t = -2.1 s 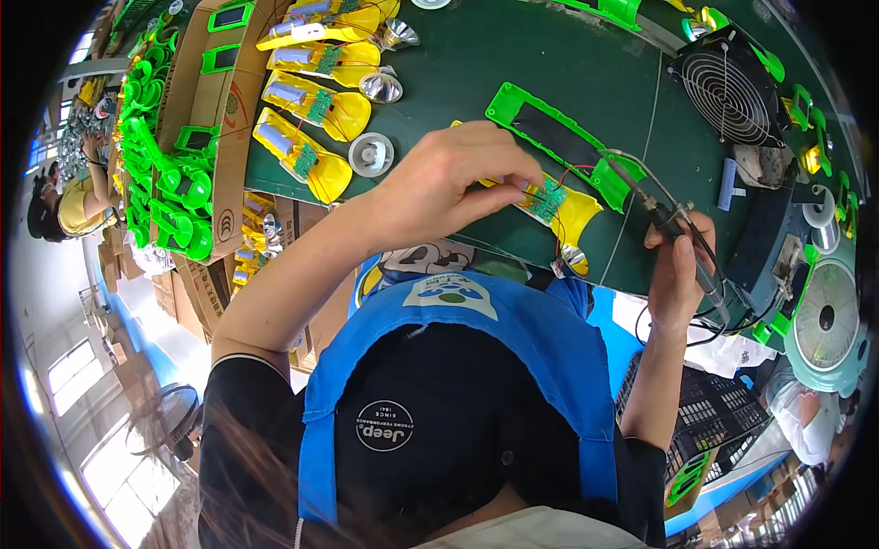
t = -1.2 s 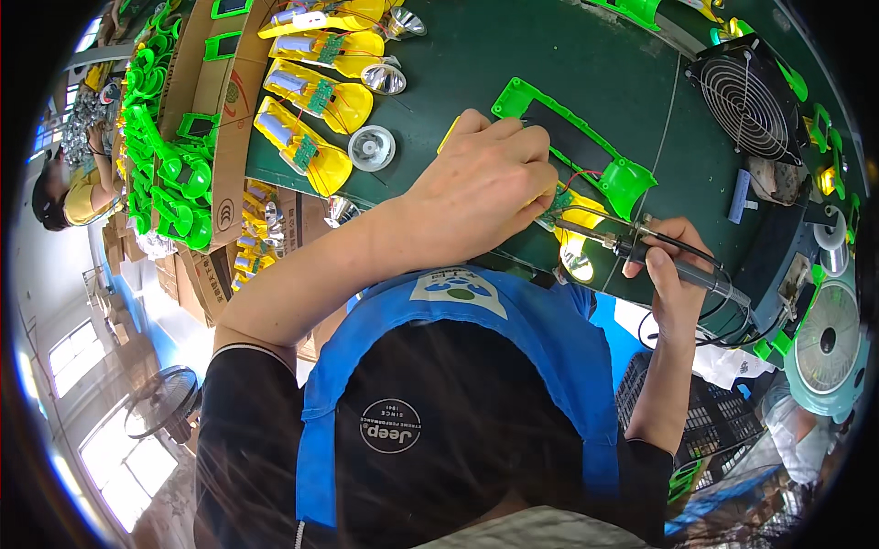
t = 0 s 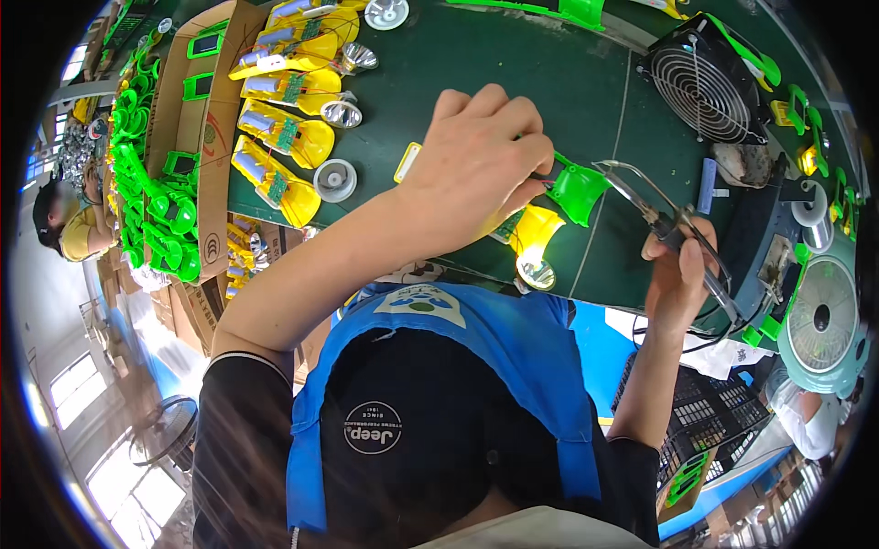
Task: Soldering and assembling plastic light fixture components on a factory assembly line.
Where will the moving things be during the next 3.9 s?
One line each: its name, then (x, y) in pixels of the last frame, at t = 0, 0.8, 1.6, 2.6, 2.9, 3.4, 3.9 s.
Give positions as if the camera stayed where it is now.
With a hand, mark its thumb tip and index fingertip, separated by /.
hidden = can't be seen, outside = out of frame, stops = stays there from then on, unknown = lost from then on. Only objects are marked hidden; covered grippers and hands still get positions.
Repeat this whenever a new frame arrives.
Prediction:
soldering iron: (666, 231) (654, 226) (644, 224) (773, 290) (622, 220) (616, 233) (658, 267)
yellow flashlight housing with circuit board: (525, 224) (525, 224) (525, 224) (525, 224) (525, 224) (525, 224) (497, 215)
green cover with solar panel: (560, 181) (554, 178) (568, 184) (566, 183) (569, 187) (567, 187) (531, 170)
left hand: (530, 180)/(535, 173) (522, 184)/(535, 179) (522, 178)/(529, 176) (536, 169)/(527, 173) (538, 169)/(526, 174) (532, 170)/(524, 170) (473, 140)/(494, 112)
right hand: (696, 246)/(681, 226) (668, 220)/(659, 210) (653, 219)/(655, 214) (759, 274)/(775, 275) (599, 231)/(630, 213) (594, 243)/(631, 222) (646, 272)/(668, 261)

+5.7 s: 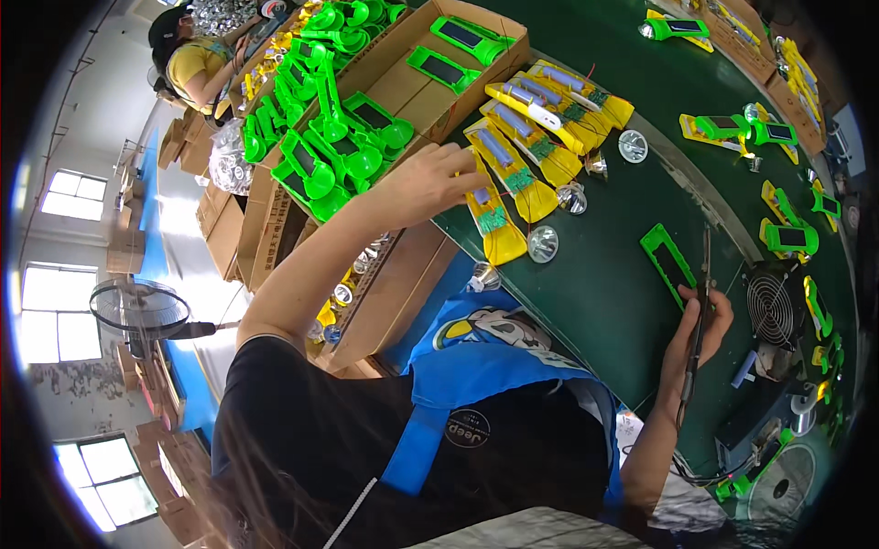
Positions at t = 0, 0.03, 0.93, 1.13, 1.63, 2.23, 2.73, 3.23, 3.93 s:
soldering iron: (703, 305) (704, 303) (681, 399) (666, 396) (661, 392) (672, 394) (682, 390) (730, 322) (693, 353)
yellow flashlight housing with circuit board: (489, 215) (496, 222) (644, 328) (648, 327) (647, 329) (646, 331) (647, 331) (648, 349) (648, 349)
green cover with solar panel: (669, 265) (669, 265) (669, 265) (669, 265) (669, 265) (669, 265) (669, 265) (668, 265) (646, 317)
left hand: (463, 203)/(482, 187) (469, 213)/(489, 193) (650, 306)/(657, 302) (639, 325)/(644, 322) unknown
right hand: (695, 303)/(710, 290) (696, 300)/(711, 287) (688, 415)/(688, 402) (675, 401)/(675, 397) (665, 398)/(671, 397) (681, 402)/(682, 400) (685, 402)/(689, 396) (718, 331)/(737, 325) (706, 352)/(702, 346)

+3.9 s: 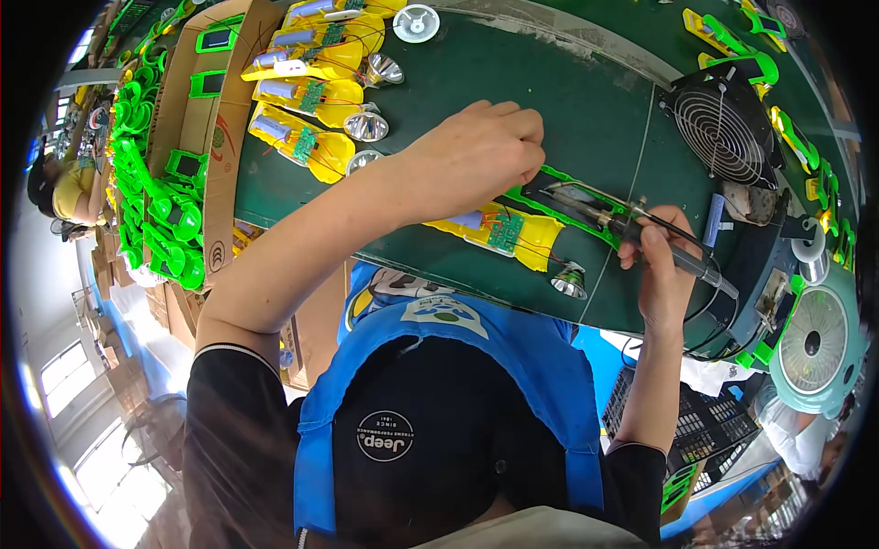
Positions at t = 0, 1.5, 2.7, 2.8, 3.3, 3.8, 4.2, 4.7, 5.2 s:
soldering iron: (632, 231) (661, 234) (655, 232) (666, 242) (649, 260) (671, 279) (630, 243) (634, 243) (669, 241)
green cover with solar panel: (560, 200) (567, 201) (569, 205) (574, 208) (579, 216) (583, 221) (583, 218) (587, 219) (557, 197)
left hand: (520, 174)/(515, 170) (521, 172)/(512, 168) (554, 214)/(561, 212) (553, 211)/(556, 210) (554, 208)/(555, 208) (555, 210)/(554, 207) (558, 211)/(556, 206) (556, 209)/(555, 206) (415, 240)/(421, 226)
right hand: (649, 225)/(644, 216) (683, 253)/(676, 234) (681, 260)/(669, 232) (689, 267)/(677, 242) (660, 257)/(657, 252) (686, 283)/(677, 273) (619, 268)/(641, 245) (637, 263)/(647, 238) (684, 268)/(681, 240)

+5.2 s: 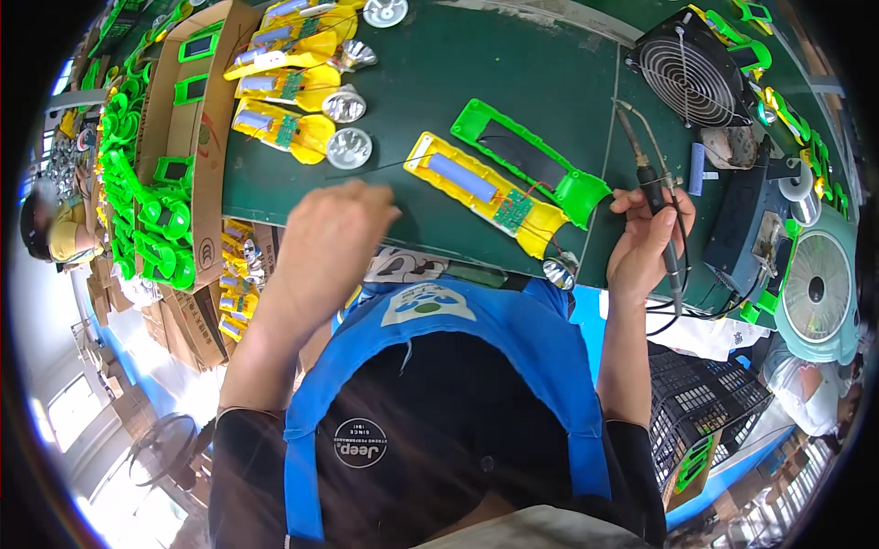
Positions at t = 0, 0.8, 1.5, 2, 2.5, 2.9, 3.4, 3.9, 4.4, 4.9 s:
soldering iron: (652, 189) (605, 239) (608, 252) (648, 241) (659, 246) (666, 249) (660, 238) (681, 207) (672, 215) (677, 239)
yellow flashlight housing with circuit board: (490, 196) (514, 219) (512, 216) (522, 209) (508, 214) (567, 30) outside stops
green cover with solar panel: (529, 159) (529, 159) (529, 159) (529, 159) (518, 179) outside outside stops
bunch of green covers with solar panels: hidden hidden hidden hidden hidden hidden hidden (179, 177) (194, 157) (247, 50)
left hand: (396, 211)/(401, 196) (488, 210)/(491, 209) (489, 206)/(488, 206) (499, 203)/(502, 197) (449, 202)/(476, 172) (507, 33)/outside outside (162, 219)/(161, 156) (177, 192)/(184, 150) (218, 75)/(229, 16)
right hand: (672, 212)/(665, 188) (622, 234)/(617, 227) (629, 254)/(625, 241) (669, 258)/(655, 237) (683, 261)/(673, 236) (682, 262)/(674, 244) (681, 256)/(675, 233) (679, 217)/(683, 202) (683, 229)/(680, 210) (696, 263)/(685, 238)

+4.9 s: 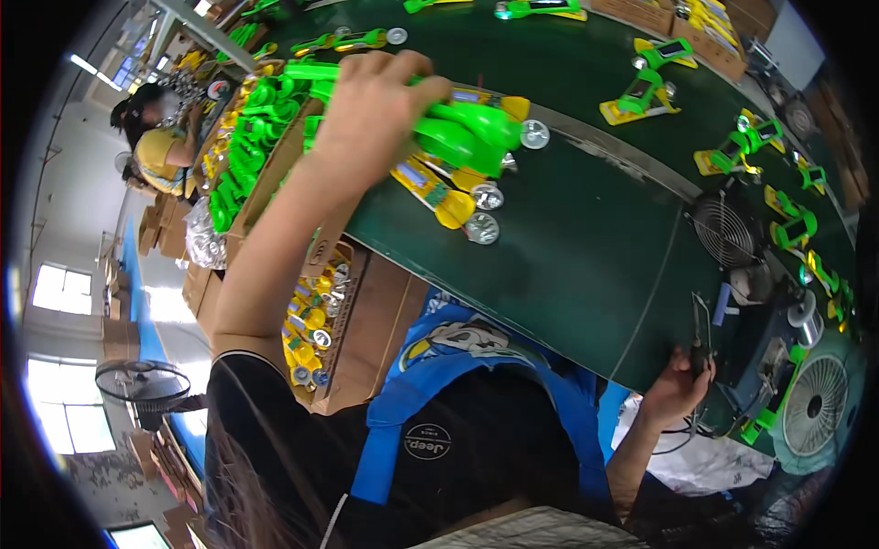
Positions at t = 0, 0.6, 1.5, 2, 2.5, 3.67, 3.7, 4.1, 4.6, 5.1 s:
soldering iron: (698, 357) (701, 360) (652, 278) (685, 262) (660, 358) (640, 348) (640, 348) (636, 345) (634, 348) (642, 349)
yellow flashlight housing with circuit board: (440, 133) (440, 133) (444, 122) (580, 291) (594, 286) stops
bunch of green covers with solar panels: (426, 117) (609, 203) (613, 193) stops
green cover with solar panel: hidden (617, 277) (564, 261) (617, 247) (621, 255) stops
left hand: (414, 127)/(442, 91) (608, 288)/(646, 241) (417, 133)/(425, 102) (545, 295)/(559, 275) (588, 288)/(594, 276) (577, 290)/(582, 282) stops
right hand: (710, 376)/(704, 356) (712, 381)/(707, 361) (645, 305)/(669, 279) (691, 270)/(691, 258) (672, 368)/(669, 355) (651, 349)/(653, 347) (652, 348)/(653, 347) (647, 349)/(647, 347) (641, 350)/(646, 350) (652, 354)/(656, 349)

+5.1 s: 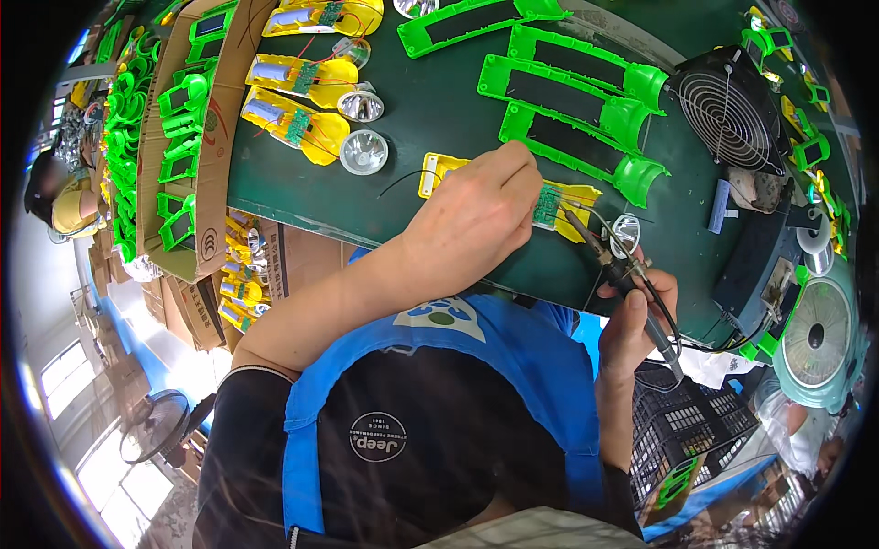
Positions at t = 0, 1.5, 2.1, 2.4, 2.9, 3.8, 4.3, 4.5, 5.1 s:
soldering iron: (621, 277) (707, 234) (653, 227) (633, 219) (633, 221) (652, 235) (666, 234) (684, 230) (694, 241)
yellow flashlight housing with circuit board: (544, 205) (497, 208) stops
green cover with solar panel: (578, 147) (578, 147) (579, 184) (579, 190) (581, 192) (580, 186) (587, 188) (587, 187) (583, 202)
left hand: (518, 206)/(522, 200) (598, 205)/(602, 193) (537, 147)/(535, 142) (532, 151)/(529, 147) (532, 152)/(531, 149) (531, 151)/(528, 146) (535, 187)/(541, 179) (525, 210)/(539, 201) (563, 218)/(576, 210)
right hand: (635, 289)/(640, 274) (696, 263)/(720, 241) (662, 236)/(669, 222) (650, 217)/(647, 212) (641, 217)/(642, 211) (669, 255)/(668, 236) (683, 254)/(679, 236) (697, 253)/(700, 234) (712, 264)/(703, 238)

